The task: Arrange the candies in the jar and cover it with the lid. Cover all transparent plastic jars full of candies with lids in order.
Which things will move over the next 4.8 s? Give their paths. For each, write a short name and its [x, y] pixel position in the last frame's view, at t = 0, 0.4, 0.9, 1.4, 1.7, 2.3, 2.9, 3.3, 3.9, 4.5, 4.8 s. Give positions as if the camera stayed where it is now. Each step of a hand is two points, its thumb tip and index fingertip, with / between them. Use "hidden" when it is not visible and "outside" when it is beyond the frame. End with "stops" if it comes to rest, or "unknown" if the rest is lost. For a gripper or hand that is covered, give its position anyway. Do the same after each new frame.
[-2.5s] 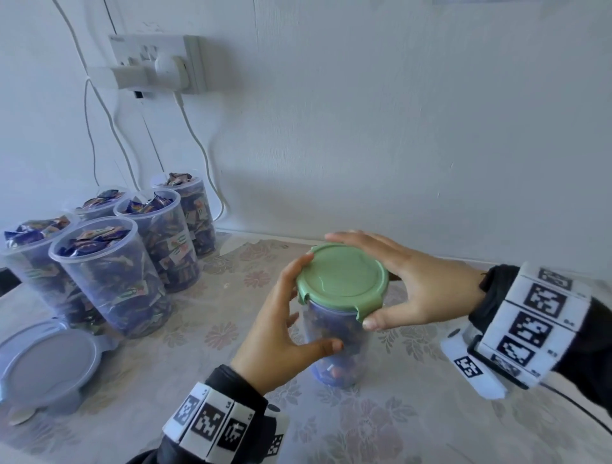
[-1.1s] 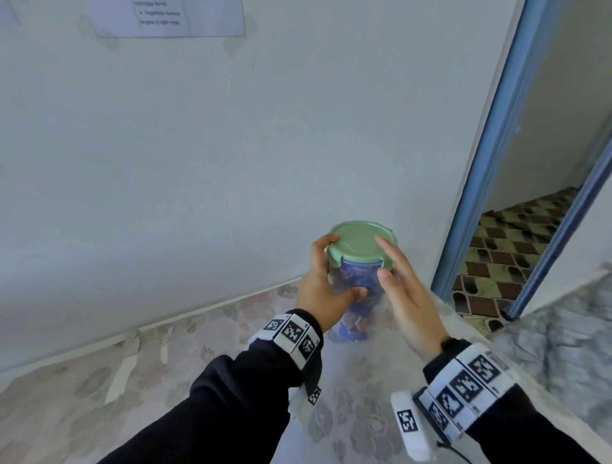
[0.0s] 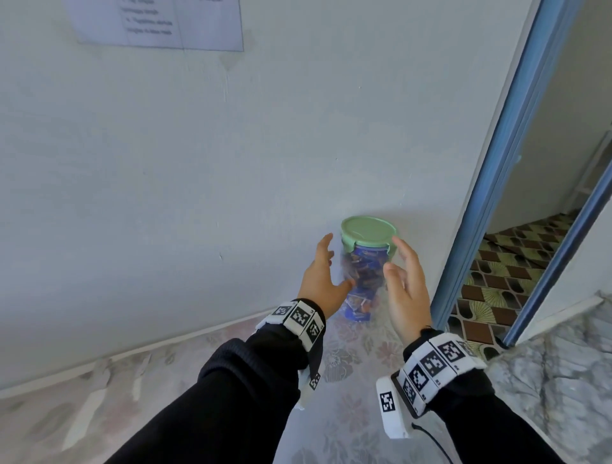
left hand: [354, 279]/[332, 234] [199, 358]/[177, 346] unknown
right hand: [389, 264]/[390, 237] [258, 338]/[250, 350] outside unknown

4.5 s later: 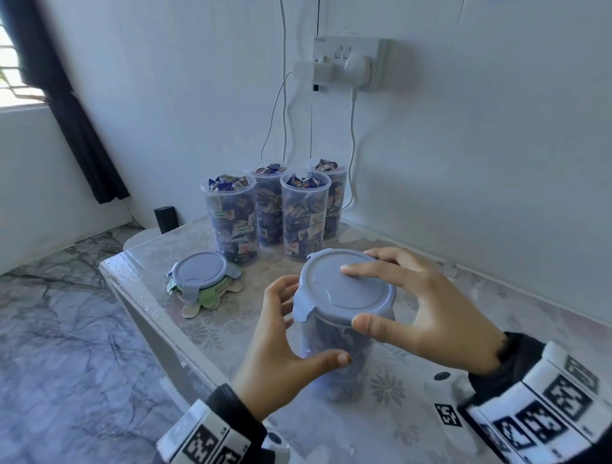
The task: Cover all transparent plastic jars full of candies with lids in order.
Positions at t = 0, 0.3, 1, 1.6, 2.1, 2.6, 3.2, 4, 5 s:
clear plastic candy jar: [340, 342] [341, 342] [340, 340] [357, 344] [359, 345] [378, 348] [379, 347] [399, 354] [403, 355]
blue clip-on lid: [346, 284] [350, 285] [345, 288] [367, 287] [363, 292] [387, 291] [387, 294] [415, 295] [418, 296]
left hand: [353, 362]/[308, 281] [346, 349]/[315, 283] [344, 342]/[315, 279] [370, 357]/[334, 283] [369, 353]/[332, 275] [397, 364]/[353, 284] [393, 356]/[359, 278] [403, 359]/[372, 282] [408, 359]/[388, 271]
right hand: [355, 324]/[343, 267] [366, 295]/[338, 251] [345, 335]/[287, 269] [342, 295]/[323, 246] [367, 335]/[313, 265] [348, 296]/[393, 272] [404, 341]/[335, 275] [449, 333]/[368, 262] [438, 350]/[426, 255]

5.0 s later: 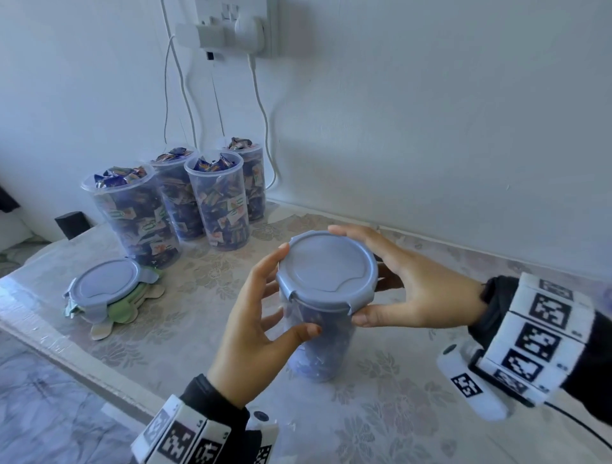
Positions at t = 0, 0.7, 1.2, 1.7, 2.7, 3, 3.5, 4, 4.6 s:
clear plastic candy jar: [322, 327] [489, 352] [556, 305] [581, 267] [587, 261] stops
blue clip-on lid: [327, 268] [532, 299] [608, 252] outside outside stops
clear plastic candy jar: [221, 201] [221, 201] [221, 201] [221, 201] [221, 201] [221, 201] [220, 199] [219, 226] [184, 274]
left hand: [319, 333]/[291, 250] [519, 340]/[516, 263] [605, 290]/[592, 223] outside/[601, 192] [456, 231]/[456, 225] [264, 213]/[253, 199] [222, 195]/[182, 157] [210, 232]/[185, 175] [157, 292]/[168, 212]
right hand: [347, 317]/[328, 226] [588, 359]/[589, 267] outside outside [504, 237]/[517, 238] [346, 221]/[350, 215] [219, 166]/[232, 148] [200, 197]/[233, 168] [144, 260]/[206, 206]

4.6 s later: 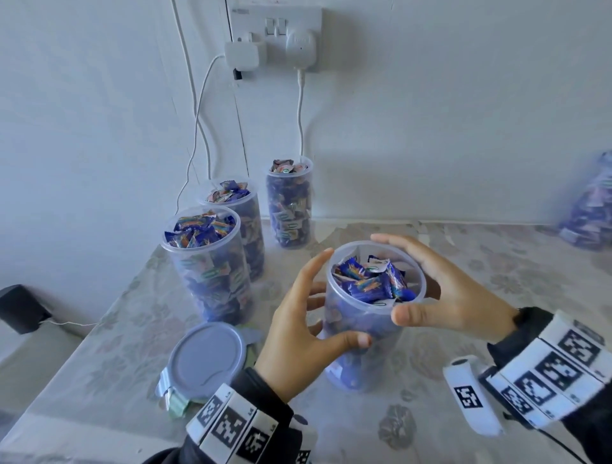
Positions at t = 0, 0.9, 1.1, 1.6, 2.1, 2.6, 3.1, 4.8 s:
clear plastic candy jar: [366, 316] [359, 320] [359, 320] [357, 320] [357, 320] [357, 320] [357, 320] [352, 332]
blue clip-on lid: [207, 361] [203, 352] [206, 352] [233, 338] [252, 308] [265, 294] [275, 268] [365, 278]
left hand: [374, 345]/[335, 253] [258, 396]/[225, 320] [242, 406]/[228, 317] [257, 368]/[240, 306] [275, 333]/[267, 274] [260, 313]/[289, 279] [268, 280]/[296, 248] [365, 347]/[336, 278]
right hand: [395, 312]/[370, 236] [389, 322]/[363, 240] [389, 321]/[363, 239] [390, 276]/[367, 229] [349, 303]/[329, 287] [344, 286]/[323, 258] [354, 303]/[320, 274] [352, 320]/[353, 259]

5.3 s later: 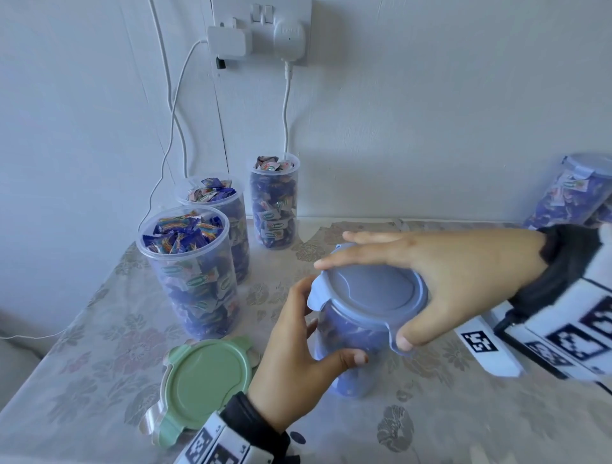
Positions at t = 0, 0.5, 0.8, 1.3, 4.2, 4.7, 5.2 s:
clear plastic candy jar: [356, 340] [351, 339] [367, 334] [372, 333] [412, 358] [407, 352] [410, 348]
blue clip-on lid: [373, 285] [366, 291] [378, 283] [389, 281] hidden hidden [427, 295]
left hand: [366, 353]/[334, 280] [368, 354]/[333, 277] [397, 370]/[341, 273] [378, 337]/[350, 269] [420, 361]/[388, 283] [407, 353]/[383, 280] [412, 359]/[383, 276]
right hand: [372, 346]/[319, 246] [352, 351]/[308, 257] [326, 274]/[373, 256] [405, 331]/[323, 256] unknown

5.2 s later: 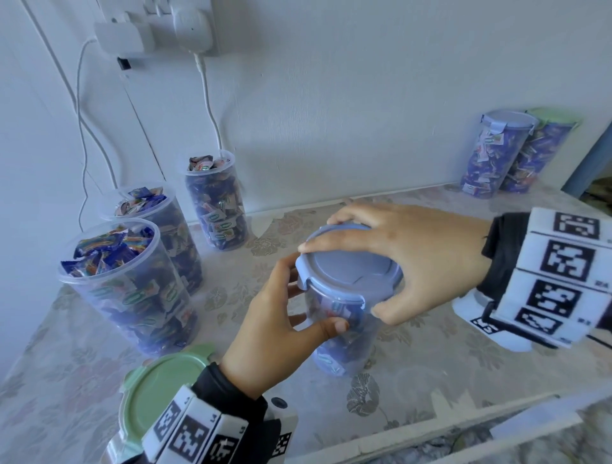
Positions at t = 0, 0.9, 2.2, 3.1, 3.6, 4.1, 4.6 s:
clear plastic candy jar: [342, 318] [482, 237] [489, 142] [490, 132] hidden hidden hidden
blue clip-on lid: [349, 264] [491, 194] [490, 111] [499, 101] hidden hidden hidden
clear plastic candy jar: [131, 289] [131, 289] [131, 289] [131, 289] [131, 289] [154, 284] [250, 291]
left hand: [350, 327]/[319, 255] [450, 266]/[448, 199] [471, 152]/[453, 121] [398, 172]/[393, 157] [171, 261]/[50, 248] [166, 278]/[85, 244] [269, 293]/[196, 241]
right hand: [365, 318]/[309, 244] [492, 245]/[490, 183] [514, 123]/[497, 112] [415, 163]/[409, 178] [211, 213]/[209, 207] [170, 241]/[162, 217] [266, 255]/[233, 204]

